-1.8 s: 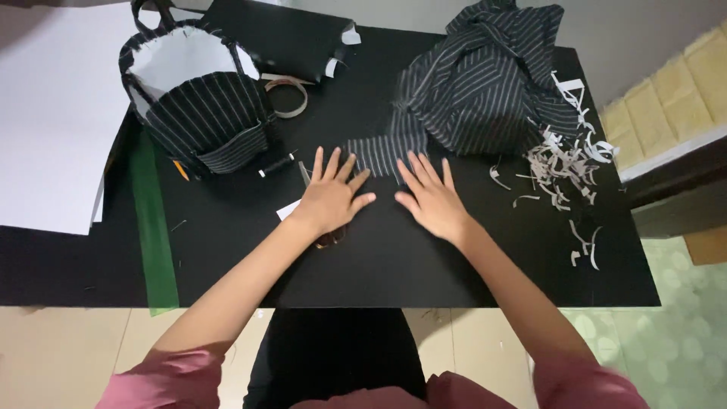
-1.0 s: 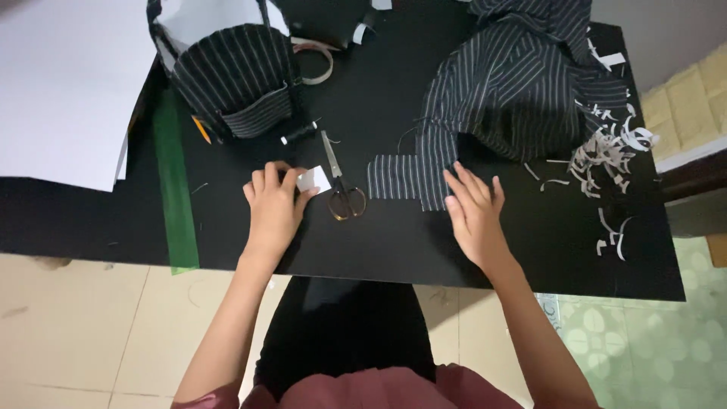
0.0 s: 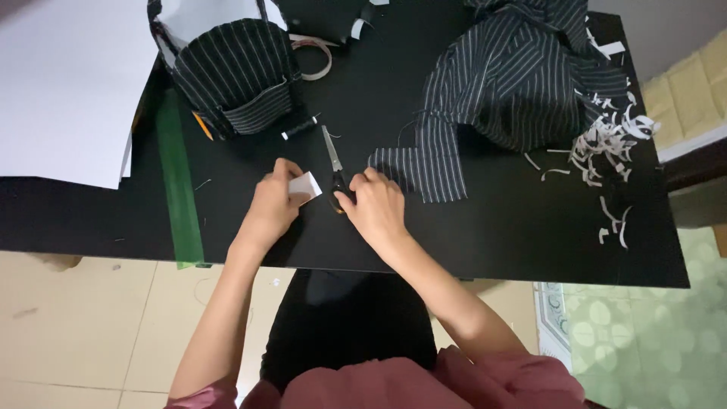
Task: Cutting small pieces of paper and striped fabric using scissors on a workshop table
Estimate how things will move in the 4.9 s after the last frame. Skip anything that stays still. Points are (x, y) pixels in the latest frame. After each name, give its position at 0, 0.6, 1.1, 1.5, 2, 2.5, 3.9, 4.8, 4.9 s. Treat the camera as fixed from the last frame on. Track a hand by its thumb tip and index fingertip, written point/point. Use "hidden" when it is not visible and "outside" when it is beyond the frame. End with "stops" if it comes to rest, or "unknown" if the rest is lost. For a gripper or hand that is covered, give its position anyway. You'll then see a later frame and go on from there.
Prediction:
small white paper square: (304, 187) (447, 173) (443, 182) (445, 184) stops
scissors with orange and black handles: (337, 175) (337, 175) (337, 175) (337, 175) (344, 182) (364, 223) (521, 231) (532, 160) (527, 155)
left hand: (307, 196)/(296, 175) (419, 185)/(423, 180) (418, 204)/(428, 187) (431, 216)/(430, 204) (430, 216)/(437, 200) (428, 216)/(439, 198) (444, 218)/(453, 195) stops
right hand: (339, 195)/(355, 190) (460, 170)/(462, 167) (454, 182)/(458, 180) (405, 170)/(417, 161) (336, 212)/(356, 211) (374, 253)/(377, 241) (527, 240)/(511, 275) (536, 181)/(563, 174) (534, 176)/(556, 169)

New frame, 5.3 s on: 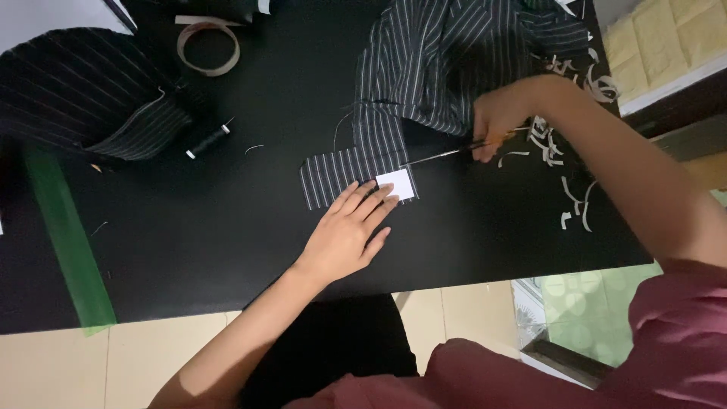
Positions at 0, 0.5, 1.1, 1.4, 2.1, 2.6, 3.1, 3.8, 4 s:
scissors with orange and black handles: (468, 148) (466, 147) (465, 149) (463, 147) (464, 149) (461, 150) (457, 150) stops
right hand: (484, 166)/(485, 161) (480, 166)/(493, 156) (480, 173)/(496, 157) (475, 169)/(477, 153) (480, 174)/(481, 148) (478, 177)/(493, 159) (470, 177)/(483, 162) stops

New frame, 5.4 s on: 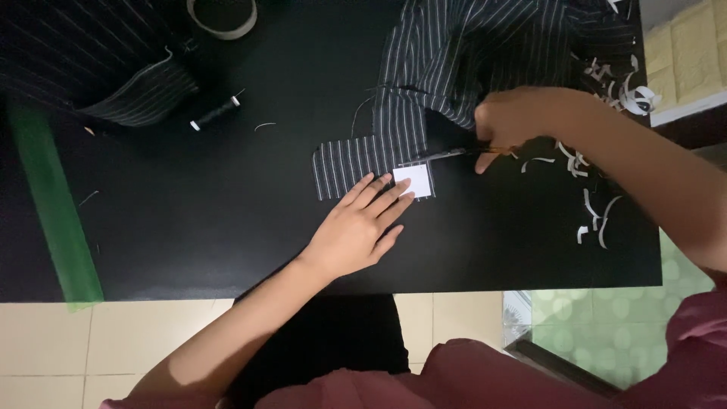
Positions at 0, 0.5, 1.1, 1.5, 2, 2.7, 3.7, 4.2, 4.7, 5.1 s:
scissors with orange and black handles: (468, 151) (462, 155) (463, 156) (456, 155) (490, 163) (457, 283) (400, 262) (397, 255) (395, 249) (391, 237)
left hand: (404, 228)/(411, 197) (403, 229)/(412, 198) (402, 229)/(409, 198) (401, 229)/(408, 198) (401, 230)/(409, 199) (369, 219)/(377, 202) (383, 207)/(374, 209) (384, 208)/(373, 211) stops
right hand: (478, 173)/(502, 155) (478, 184)/(485, 163) (475, 179)/(490, 164) (472, 184)/(487, 165) (504, 189)/(545, 168) (458, 291)/(446, 319) (394, 268)/(403, 311) (386, 264)/(398, 303) (395, 249)/(392, 295) (387, 241)/(388, 282)

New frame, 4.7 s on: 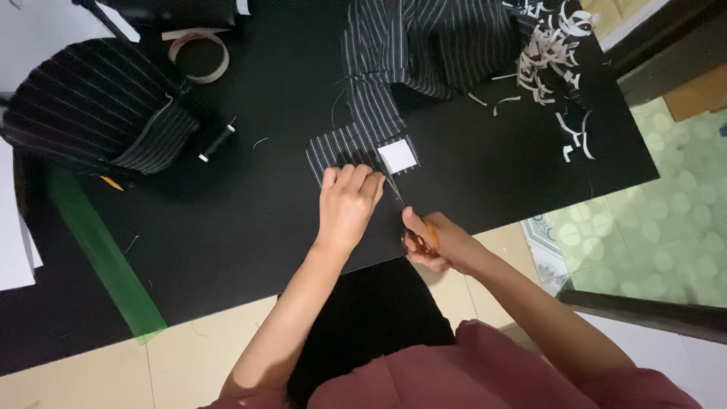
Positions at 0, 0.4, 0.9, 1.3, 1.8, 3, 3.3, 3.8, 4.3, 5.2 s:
small white paper square: (398, 156) (398, 156) (398, 156) (398, 156) (398, 156) (398, 156) (397, 169) (393, 167) (409, 170) (409, 170)
scissors with orange and black handles: (403, 208) (397, 202) (396, 196) (394, 193) (393, 191) (429, 163) (385, 163) (399, 159) (475, 113) (431, 122)
left hand: (383, 175)/(375, 182) (384, 177)/(376, 182) (385, 175)/(376, 181) (384, 179)/(374, 184) (383, 181)/(373, 186) (365, 165)/(367, 140) (371, 168)/(365, 134) (370, 169)/(361, 131) (384, 174)/(376, 154) (415, 196)/(393, 163)
right hand: (403, 207)/(413, 251) (395, 205)/(407, 243) (399, 200)/(404, 237) (398, 201)/(402, 229) (398, 193)/(399, 226) (414, 174)/(431, 211) (379, 175)/(393, 161) (384, 166)/(403, 165) (447, 144)/(451, 141) (445, 139)/(472, 125)

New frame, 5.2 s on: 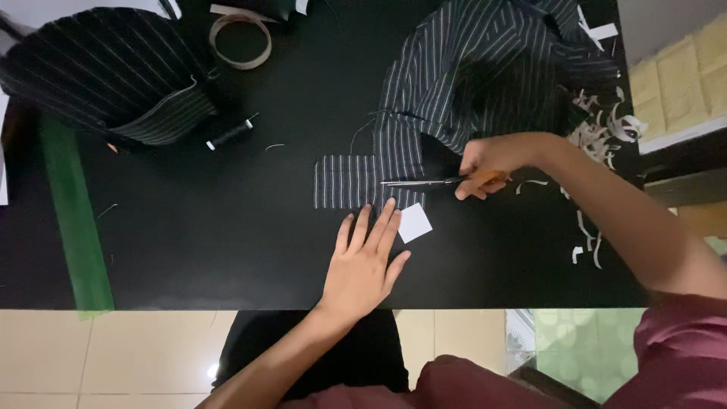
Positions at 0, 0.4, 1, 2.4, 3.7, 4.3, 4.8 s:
small white paper square: (413, 223) (413, 223) (413, 223) (459, 244) hidden (451, 226) (451, 226)
scissors with orange and black handles: (450, 181) (449, 185) (509, 215) (516, 248) (400, 110) (340, 134) (339, 146)
small striped fabric square: hidden hidden (400, 217) (421, 212) (341, 139) (280, 54) (277, 69)
left hand: (409, 254)/(399, 213) (410, 253)/(398, 212) (400, 257)/(394, 226) (419, 207)/(419, 201) (346, 158)/(350, 152) (300, 68)/(300, 59) (305, 77)/(305, 71)
right hand: (458, 202)/(489, 198) (457, 207)/(486, 202) (504, 242)/(541, 233) (474, 239)/(482, 241) (349, 146)/(365, 146) (327, 149)/(326, 170) (320, 161)/(334, 176)

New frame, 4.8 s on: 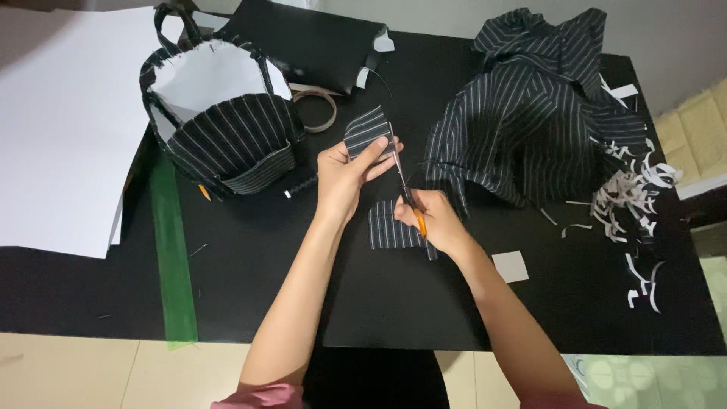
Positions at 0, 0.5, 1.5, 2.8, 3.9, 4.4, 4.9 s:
scissors with orange and black handles: (407, 193) (406, 193) (398, 196) (406, 193) (408, 186) (483, 158) (445, 166)
small striped fabric square: (368, 133) (366, 131) (360, 137) (375, 142) (382, 149) (371, 142) (368, 143)
left hand: (391, 138)/(389, 134) (389, 139)/(386, 135) (375, 129)/(375, 127) (399, 137)/(394, 135) (406, 143)/(400, 142) (384, 138)/(382, 133) (373, 138)/(365, 137)
right hand: (390, 206)/(401, 219) (389, 205)/(399, 222) (385, 211)/(398, 233) (391, 207)/(401, 228) (392, 200)/(407, 230) (454, 175)/(433, 176) (425, 195)/(408, 203)

